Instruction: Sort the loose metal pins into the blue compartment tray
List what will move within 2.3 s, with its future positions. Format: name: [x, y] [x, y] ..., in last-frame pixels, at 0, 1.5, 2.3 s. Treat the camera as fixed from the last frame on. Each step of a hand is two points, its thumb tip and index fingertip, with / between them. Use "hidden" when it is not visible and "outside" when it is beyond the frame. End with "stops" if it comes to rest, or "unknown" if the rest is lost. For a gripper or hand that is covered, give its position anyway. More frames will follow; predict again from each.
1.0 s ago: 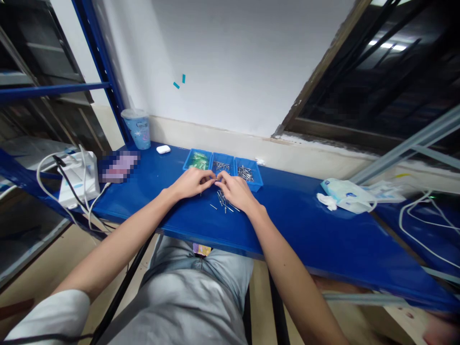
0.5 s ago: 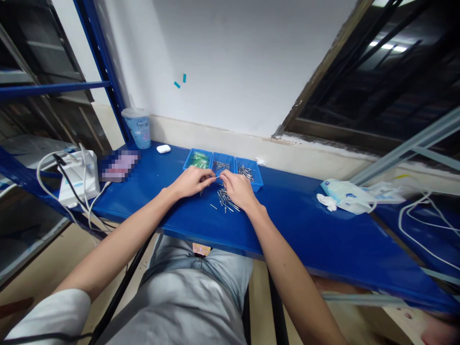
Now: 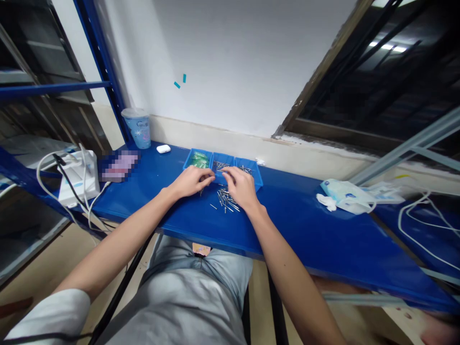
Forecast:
left hand: [214, 179]/[214, 181] [213, 186]/[214, 190] [215, 187]/[213, 191]
right hand: [224, 173]/[218, 171] [216, 202]/[216, 205] [218, 187]/[218, 189]

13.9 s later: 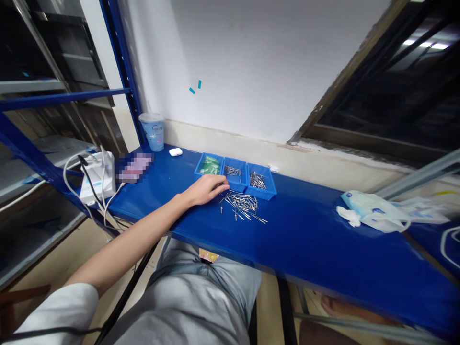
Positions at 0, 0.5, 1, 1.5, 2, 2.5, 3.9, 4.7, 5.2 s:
left hand: [230, 187]/[227, 191] [230, 180]/[229, 181] [231, 177]/[231, 178] [227, 177]/[232, 177] [227, 179]/[229, 182] stops

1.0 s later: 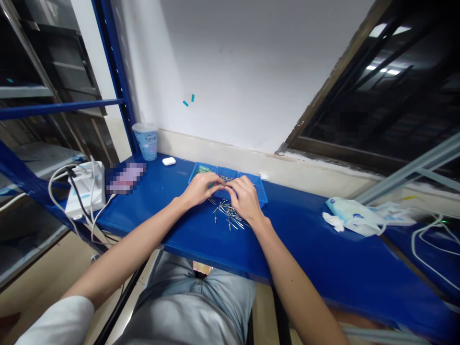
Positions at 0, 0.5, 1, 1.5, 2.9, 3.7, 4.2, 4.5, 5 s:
thin metal pin: [224, 185] [224, 184] [224, 186] [222, 187] [222, 188] [222, 188] [223, 188] [226, 186] [274, 176]
left hand: [224, 186]/[224, 187] [220, 187]/[225, 186] [220, 188]/[222, 190] [219, 189]/[222, 192] [220, 189]/[222, 193] [220, 190]/[222, 194] [220, 190]/[222, 194] [220, 188]/[222, 191] [220, 198]/[221, 200]
right hand: [226, 186]/[223, 188] [228, 185]/[226, 187] [226, 186]/[226, 191] [223, 189]/[223, 191] [223, 190]/[224, 194] [223, 190]/[224, 193] [223, 190]/[224, 193] [231, 186]/[229, 189] [276, 180]/[277, 180]

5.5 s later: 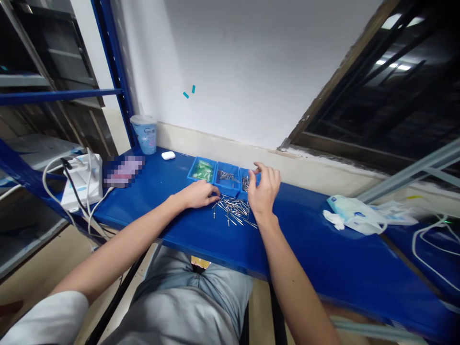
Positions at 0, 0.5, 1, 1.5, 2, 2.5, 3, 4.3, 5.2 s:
left hand: [217, 198]/[218, 197] [211, 196]/[211, 196] [211, 198]/[212, 199] [214, 196]/[214, 198] [220, 188]/[220, 189] stops
right hand: [253, 171]/[253, 166] [242, 174]/[239, 176] [234, 177]/[233, 180] [231, 179]/[231, 181] [224, 187]/[222, 190] [225, 187]/[223, 190] [220, 188]/[219, 188] [223, 185]/[221, 186] [224, 186]/[223, 189]

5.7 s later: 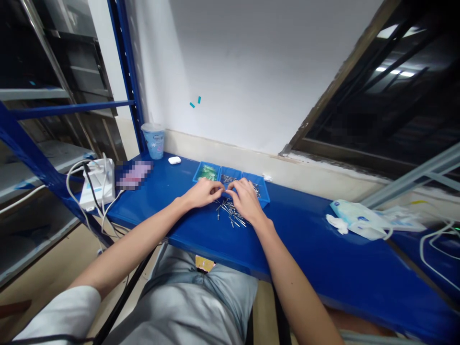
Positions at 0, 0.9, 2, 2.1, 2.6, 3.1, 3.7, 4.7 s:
left hand: [223, 191]/[224, 195] [216, 199]/[218, 199] [223, 195]/[221, 196] [223, 193]/[222, 194] [222, 195]/[222, 194] [221, 195]/[223, 193] [222, 195]/[222, 195] [221, 188]/[222, 194]
right hand: [227, 188]/[227, 193] [240, 179]/[238, 180] [224, 193]/[224, 195] [226, 193]/[224, 194] [225, 191]/[223, 194] [224, 191]/[223, 194] [223, 192]/[223, 194] [228, 191]/[227, 194]

